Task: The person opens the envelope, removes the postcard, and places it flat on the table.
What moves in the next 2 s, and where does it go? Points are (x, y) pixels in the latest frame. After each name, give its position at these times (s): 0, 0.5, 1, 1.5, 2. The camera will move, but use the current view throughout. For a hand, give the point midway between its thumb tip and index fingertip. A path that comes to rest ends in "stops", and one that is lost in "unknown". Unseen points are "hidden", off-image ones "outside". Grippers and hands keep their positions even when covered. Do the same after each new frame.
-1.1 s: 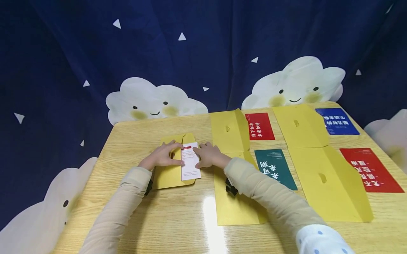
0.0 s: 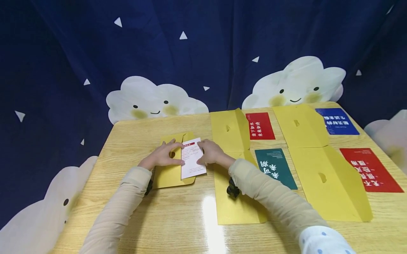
yellow envelope: (174, 162) (172, 162) (168, 160) (165, 158) (158, 159)
white postcard with red stripe: (193, 159) (196, 153) (196, 149) (200, 147) (200, 153)
left hand: (186, 155) (184, 155) (181, 154) (176, 154) (169, 154)
right hand: (199, 152) (205, 146) (205, 142) (209, 141) (208, 145)

